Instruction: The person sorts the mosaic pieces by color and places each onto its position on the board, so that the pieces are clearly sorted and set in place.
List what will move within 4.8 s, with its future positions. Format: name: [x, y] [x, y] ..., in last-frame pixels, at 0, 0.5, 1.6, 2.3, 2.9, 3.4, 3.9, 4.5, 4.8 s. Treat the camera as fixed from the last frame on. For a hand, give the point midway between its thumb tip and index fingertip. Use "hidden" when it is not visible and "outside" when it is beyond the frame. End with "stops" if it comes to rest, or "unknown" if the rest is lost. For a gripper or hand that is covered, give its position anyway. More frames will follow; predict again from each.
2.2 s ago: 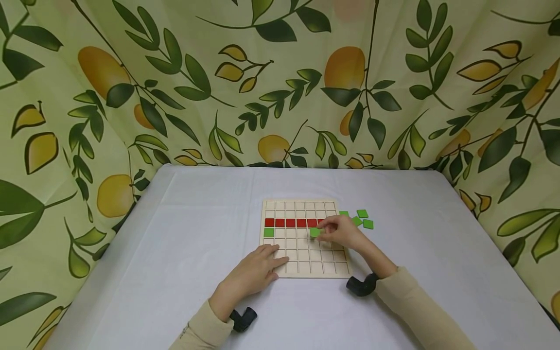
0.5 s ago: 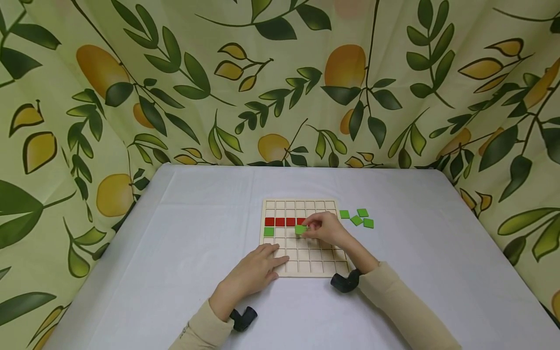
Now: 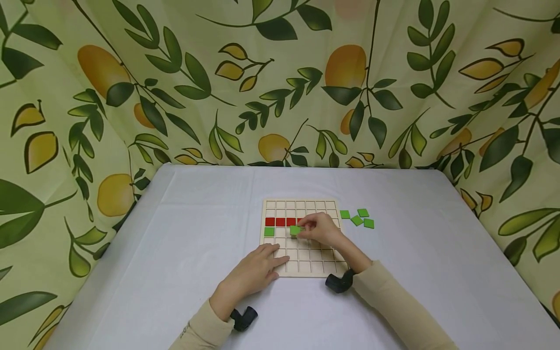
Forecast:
green square tile: [295, 230] [290, 231] [283, 230] stops
right hand: [300, 234] [294, 235] [287, 234] [285, 234] [284, 235] [284, 235] [286, 234] [294, 234] [298, 234]

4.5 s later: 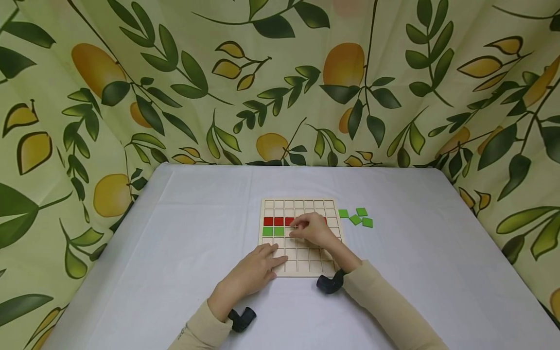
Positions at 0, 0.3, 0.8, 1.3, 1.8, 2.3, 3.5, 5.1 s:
right hand: [292, 233] [297, 234] [304, 236] [311, 236] [316, 237] [327, 236] [351, 232] [373, 226]

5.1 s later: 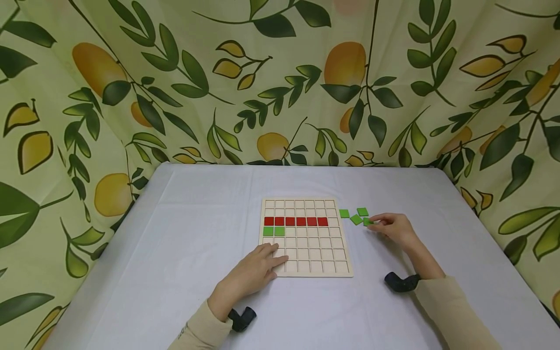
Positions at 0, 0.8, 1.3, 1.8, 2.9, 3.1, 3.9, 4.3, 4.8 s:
green square tile: [367, 222] [368, 222] [368, 222] [367, 222] [365, 222] [362, 222] [355, 223] [351, 222] [346, 224]
right hand: [374, 226] [376, 223] [377, 224] [377, 225] [373, 225] [370, 225] [363, 225] [359, 225] [354, 226]

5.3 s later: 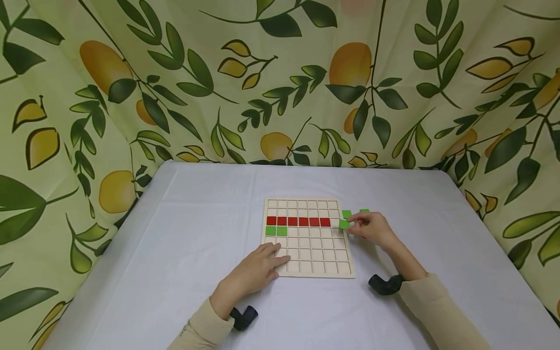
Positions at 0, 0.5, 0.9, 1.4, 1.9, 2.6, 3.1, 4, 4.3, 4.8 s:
green square tile: [344, 225] [335, 226] [330, 226] [324, 229] [317, 229] [310, 230] [305, 231] [298, 231] stops
right hand: [351, 227] [342, 229] [336, 230] [330, 231] [323, 232] [315, 234] [310, 235] [302, 233] stops

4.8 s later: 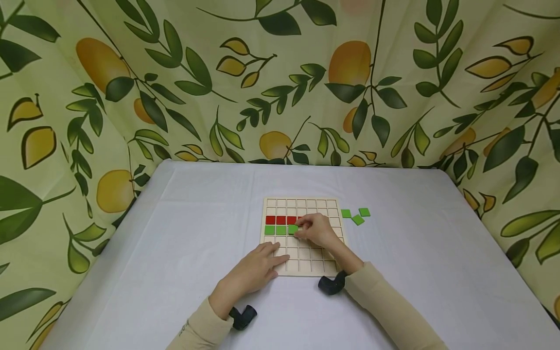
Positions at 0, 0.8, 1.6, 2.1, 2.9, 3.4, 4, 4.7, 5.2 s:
right hand: [297, 232] [296, 232] [296, 232] [302, 231] [319, 229] [330, 228] [343, 223] [357, 218] [364, 216]

